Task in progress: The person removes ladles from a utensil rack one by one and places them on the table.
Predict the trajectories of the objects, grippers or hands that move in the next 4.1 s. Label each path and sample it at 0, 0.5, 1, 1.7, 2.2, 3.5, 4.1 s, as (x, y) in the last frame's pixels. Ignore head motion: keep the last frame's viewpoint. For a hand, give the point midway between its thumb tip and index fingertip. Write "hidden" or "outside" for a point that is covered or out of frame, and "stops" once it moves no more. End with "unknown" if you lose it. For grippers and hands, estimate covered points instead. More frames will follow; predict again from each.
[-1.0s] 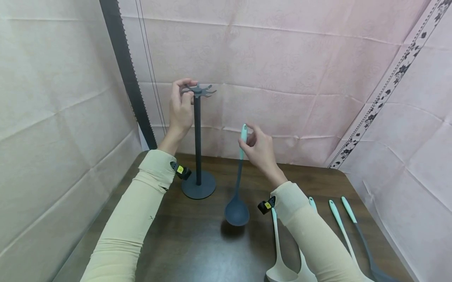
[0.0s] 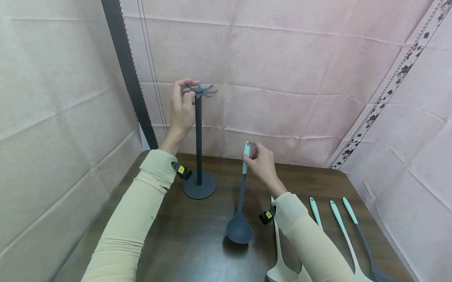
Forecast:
dark gray ladle with mint handle: (242, 201) (241, 209) (243, 219) (243, 229) (244, 234) stops
right hand: (244, 148) (243, 156) (242, 166) (240, 178) (240, 184) (236, 188) (247, 174)

